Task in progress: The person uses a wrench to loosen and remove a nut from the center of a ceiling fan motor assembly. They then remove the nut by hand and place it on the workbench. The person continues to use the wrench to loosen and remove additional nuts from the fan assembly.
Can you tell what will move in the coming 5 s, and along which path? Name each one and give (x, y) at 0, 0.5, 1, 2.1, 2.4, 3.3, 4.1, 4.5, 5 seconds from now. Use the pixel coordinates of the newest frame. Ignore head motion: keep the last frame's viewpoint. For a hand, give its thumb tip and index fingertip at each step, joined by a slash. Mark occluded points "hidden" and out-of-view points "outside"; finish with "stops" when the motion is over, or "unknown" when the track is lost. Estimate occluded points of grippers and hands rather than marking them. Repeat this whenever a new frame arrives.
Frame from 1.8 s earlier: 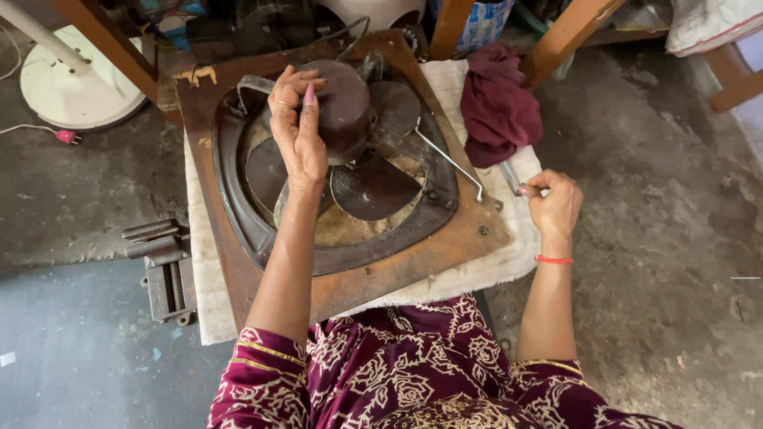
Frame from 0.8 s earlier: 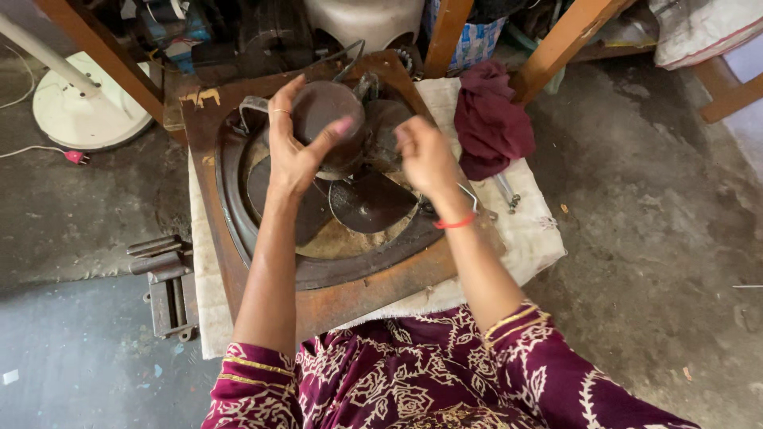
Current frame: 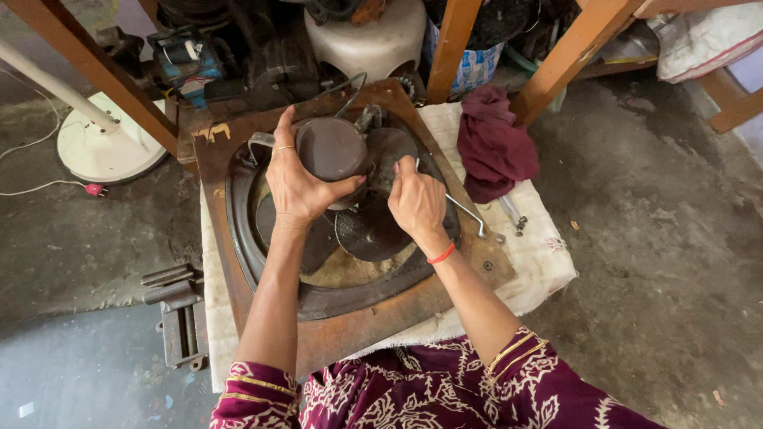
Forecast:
left hand: (358, 178)/(285, 109) (355, 169)/(287, 111) (298, 124)/(300, 131) (358, 139)/(331, 109) (343, 140)/(331, 114) (340, 144)/(328, 119) (343, 139)/(327, 114) (280, 174)/(287, 186) (290, 179)/(296, 199)
right hand: (397, 171)/(402, 170) (396, 168)/(401, 171) (392, 168)/(400, 174) (370, 144)/(381, 168) (372, 150)/(382, 183) (394, 178)/(388, 200) (378, 165)/(376, 185) (362, 130)/(361, 117) (288, 156)/(289, 141)

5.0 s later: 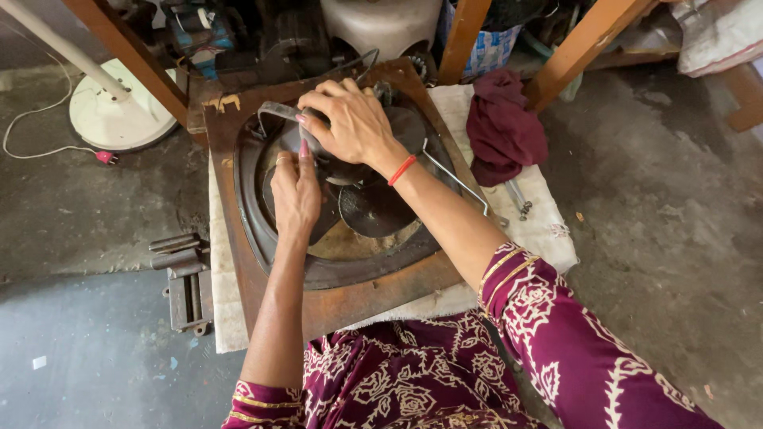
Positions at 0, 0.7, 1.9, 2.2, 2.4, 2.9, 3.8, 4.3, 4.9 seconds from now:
left hand: (305, 144)/(309, 166) (338, 179)/(334, 198) (331, 117)/(316, 127) (385, 111)/(361, 90) (380, 114)/(360, 91) (381, 112)/(362, 92) (339, 82)/(325, 88) (373, 151)/(354, 96) (378, 150)/(356, 98)
right hand: (304, 120)/(306, 105) (300, 119)/(305, 105) (392, 144)/(399, 144) (383, 184)/(389, 163) (378, 192)/(383, 169) (378, 206)/(381, 196) (432, 125)/(419, 106) (380, 131)/(360, 103) (380, 128)/(360, 108)

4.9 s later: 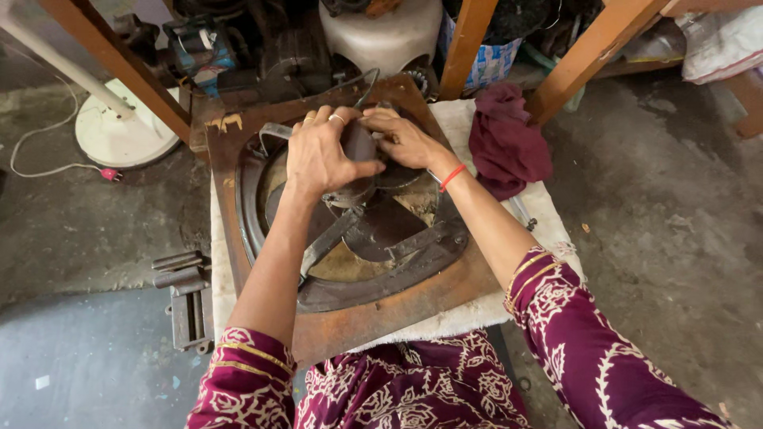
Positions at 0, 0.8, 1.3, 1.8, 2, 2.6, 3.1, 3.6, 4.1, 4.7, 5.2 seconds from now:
exhaust fan on square wooden board: (348, 216) (349, 206) (349, 206) (344, 207) (341, 210) (346, 210) (350, 214) (356, 198) (342, 200) (338, 206) (326, 209)
silver offset ring wrench: (434, 178) (454, 185) (463, 191) (482, 181) (495, 183) stops
left hand: (378, 167)/(355, 118) (278, 244)/(277, 238) (296, 257)/(292, 242) (282, 255)/(295, 253) (269, 250)/(292, 271) (274, 230)/(299, 257) (266, 229)/(288, 258) (236, 198)/(261, 226) (290, 259)/(279, 251) (366, 220)/(386, 251) (355, 224)/(363, 261)
right hand: (379, 145)/(359, 126) (458, 193)/(462, 187) (463, 190)/(465, 180) (475, 179)/(480, 168) (433, 165)/(434, 165) (430, 198)/(440, 226) (435, 210)/(448, 236) (425, 218)/(426, 247) (428, 139)/(426, 128) (363, 116)/(381, 130) (367, 109)/(389, 131)

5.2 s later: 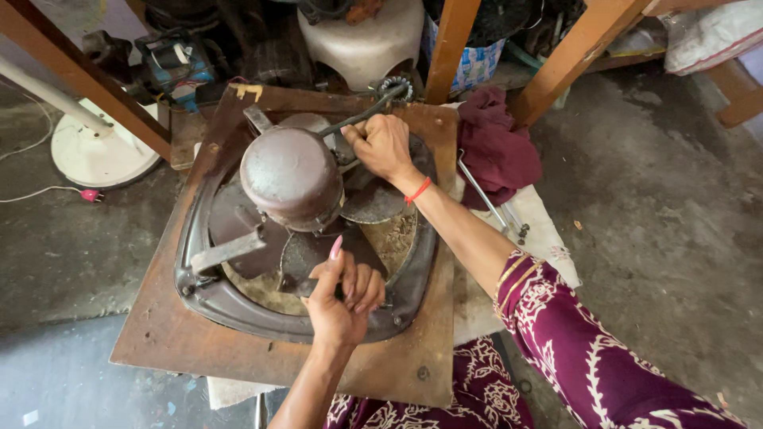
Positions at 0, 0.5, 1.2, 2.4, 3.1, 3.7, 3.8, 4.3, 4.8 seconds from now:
exhaust fan on square wooden board: (305, 234) (313, 208) (334, 211) (323, 209) (327, 214) (319, 248) stops
silver offset ring wrench: (483, 194) (483, 194) hidden (477, 202) (487, 198) (479, 169) (460, 171) (436, 199) (374, 220)
left hand: (333, 252)/(344, 289) (301, 254)/(288, 299) (252, 195)/(253, 224) (423, 238)/(391, 220) (408, 221)/(416, 231) (435, 258)/(390, 220) (400, 263)/(383, 231) (296, 256)/(389, 210) (381, 197)/(398, 182)
right hand: (343, 128)/(368, 148) (392, 130)/(400, 155) (374, 187)/(379, 195) (486, 208)/(482, 197) (497, 205)/(496, 197) (500, 181)/(497, 169) (489, 186)/(489, 172) (474, 213)/(474, 197) (457, 194)/(458, 183)

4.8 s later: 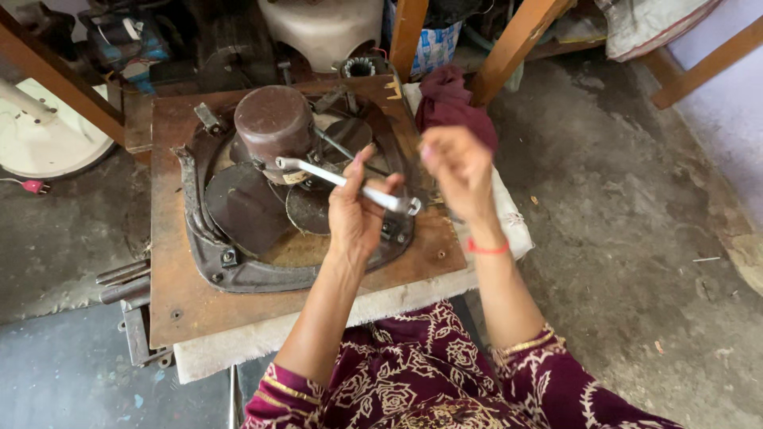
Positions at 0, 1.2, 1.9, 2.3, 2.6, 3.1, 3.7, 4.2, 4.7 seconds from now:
silver offset ring wrench: (348, 184) (378, 192) (371, 207) (371, 224) (367, 237) (361, 237) (340, 225) (350, 227) (385, 211)
maroon cloth rag: (454, 107) (412, 137) (419, 127) (426, 145) (410, 148) (434, 117) stops
left hand: (354, 160)/(370, 146) (339, 154)/(395, 169) (322, 167)/(403, 155) (355, 185)/(383, 188) (350, 197)/(374, 203) (344, 196)/(363, 194) (315, 187)/(322, 193) (333, 188)/(337, 192) (377, 172)/(375, 177)
right hand: (428, 155)/(428, 145) (388, 163)/(386, 156) (417, 90)/(438, 52) (457, 110)/(460, 93) (435, 129)/(431, 122) (437, 89)/(471, 103) (401, 160)/(404, 153) (401, 140)/(412, 139) (400, 227)/(421, 177)

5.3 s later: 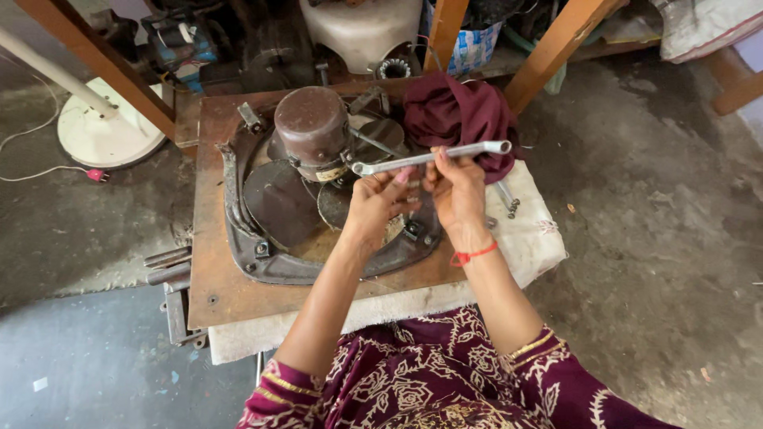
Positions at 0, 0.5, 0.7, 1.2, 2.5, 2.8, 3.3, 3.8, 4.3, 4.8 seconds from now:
exhaust fan on square wooden board: (331, 191) (331, 191) (315, 182) (312, 183) (313, 182) (313, 182) (308, 181) (305, 180) (313, 178) (314, 175)
silver offset ring wrench: (433, 157) (402, 106) (399, 103) (386, 98) (388, 97) (387, 96) (390, 103) (336, 113) (426, 100) (407, 113)
left hand: (405, 171)/(416, 169) (319, 94)/(306, 77) (311, 105)/(309, 94) stops
right hand: (442, 150)/(437, 149) (405, 92)/(402, 99) (403, 89)/(400, 96) (383, 92)/(381, 98) (388, 84)/(379, 80) (419, 66)/(389, 94) (425, 70)/(395, 99) (344, 97)/(339, 132) (461, 72)/(430, 97) (443, 83)/(412, 106)

